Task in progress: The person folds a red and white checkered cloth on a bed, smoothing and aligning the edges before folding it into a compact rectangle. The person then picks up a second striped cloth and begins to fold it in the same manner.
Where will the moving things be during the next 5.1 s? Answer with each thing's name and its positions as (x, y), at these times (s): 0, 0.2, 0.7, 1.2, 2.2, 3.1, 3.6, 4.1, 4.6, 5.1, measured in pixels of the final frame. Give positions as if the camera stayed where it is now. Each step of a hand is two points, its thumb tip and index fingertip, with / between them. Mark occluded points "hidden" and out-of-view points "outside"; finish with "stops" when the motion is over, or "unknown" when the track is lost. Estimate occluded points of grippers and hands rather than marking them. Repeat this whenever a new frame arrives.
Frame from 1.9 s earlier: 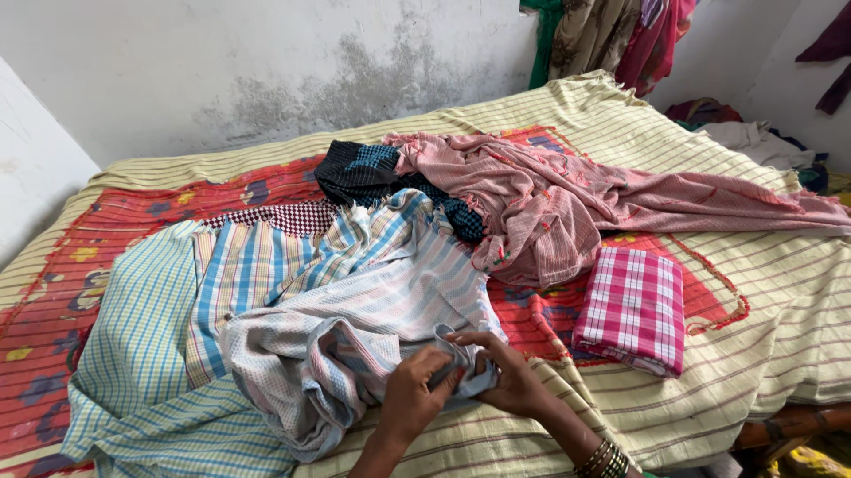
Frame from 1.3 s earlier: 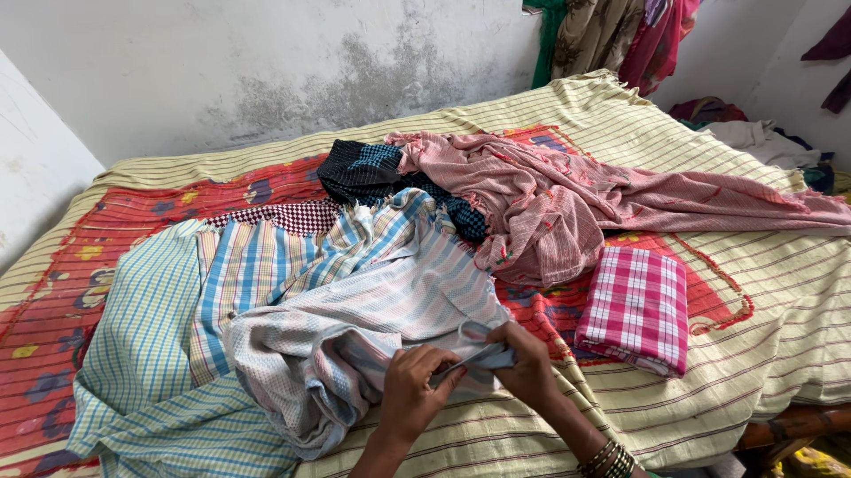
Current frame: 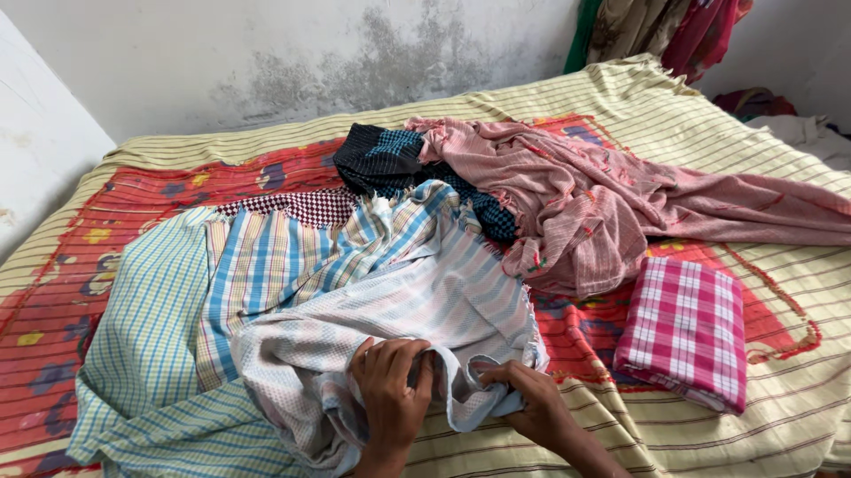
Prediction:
pale blue and pink striped cloth: (392, 329) (391, 333) (396, 327) (402, 323) (376, 344) (420, 343) (413, 336) (447, 331) (472, 326) (518, 334)
left hand: (429, 357)/(424, 346) (439, 359)/(435, 350) (439, 359)/(430, 350) (378, 329)/(367, 320) (444, 366)/(432, 349) (368, 342)/(360, 328) (464, 373)/(458, 358) (438, 352)/(432, 339) (409, 340)/(409, 327) (466, 372)/(431, 373)
right hand: (490, 409)/(488, 380) (472, 404)/(473, 361) (493, 343)/(490, 317) (549, 300)/(554, 280) (488, 359)/(486, 331) (527, 340)/(529, 316) (490, 387)/(471, 352) (518, 337)/(524, 305) (552, 315)/(567, 282) (634, 285)/(652, 261)

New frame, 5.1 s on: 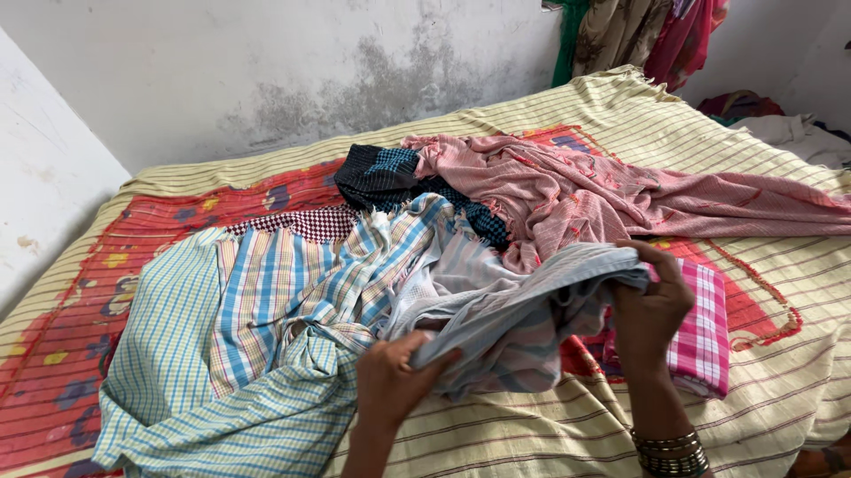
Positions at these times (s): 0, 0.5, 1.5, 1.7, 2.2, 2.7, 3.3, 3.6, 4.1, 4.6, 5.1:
pale blue and pink striped cloth: (505, 316) (498, 316) (463, 388) (468, 386) (465, 388) (468, 397) (480, 400) (488, 396) (504, 379) (490, 372) (460, 395)
left hand: (459, 353)/(428, 355) (321, 314)/(314, 310) (465, 348)/(464, 305) (472, 354)/(465, 308) (468, 352)/(461, 299) (470, 353)/(471, 306) (470, 360)/(468, 351) (483, 369)/(481, 354) (497, 410)/(478, 394) (445, 383)/(432, 379) (426, 348)/(424, 338)
right hand: (611, 267)/(625, 243) (633, 261)/(650, 234) (477, 370)/(479, 339) (481, 352)/(492, 314) (484, 341)/(483, 298) (476, 350)/(479, 330) (509, 314)/(516, 309) (540, 294)/(546, 292) (564, 275)/(573, 279) (591, 273)/(590, 274) (527, 400)/(520, 376)

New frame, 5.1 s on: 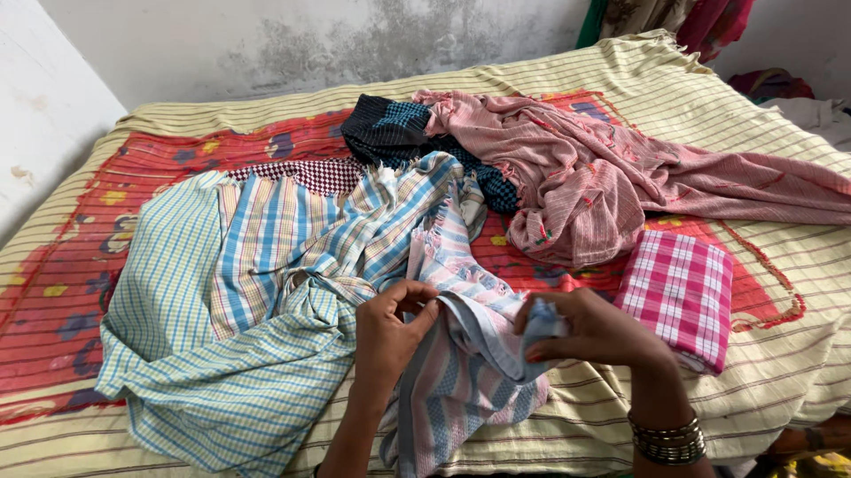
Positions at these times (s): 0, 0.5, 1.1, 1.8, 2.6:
pale blue and pink striped cloth: (465, 348) (465, 363) (502, 323) (502, 308) (485, 231)
left hand: (434, 302)/(433, 292) (466, 331)/(466, 317) (463, 327)/(465, 316) (447, 309)/(432, 250) (312, 223)/(306, 228)
right hand: (531, 357)/(526, 334) (474, 340)/(470, 313) (564, 251)/(573, 236) (606, 238)/(618, 226) (665, 82)/(688, 69)

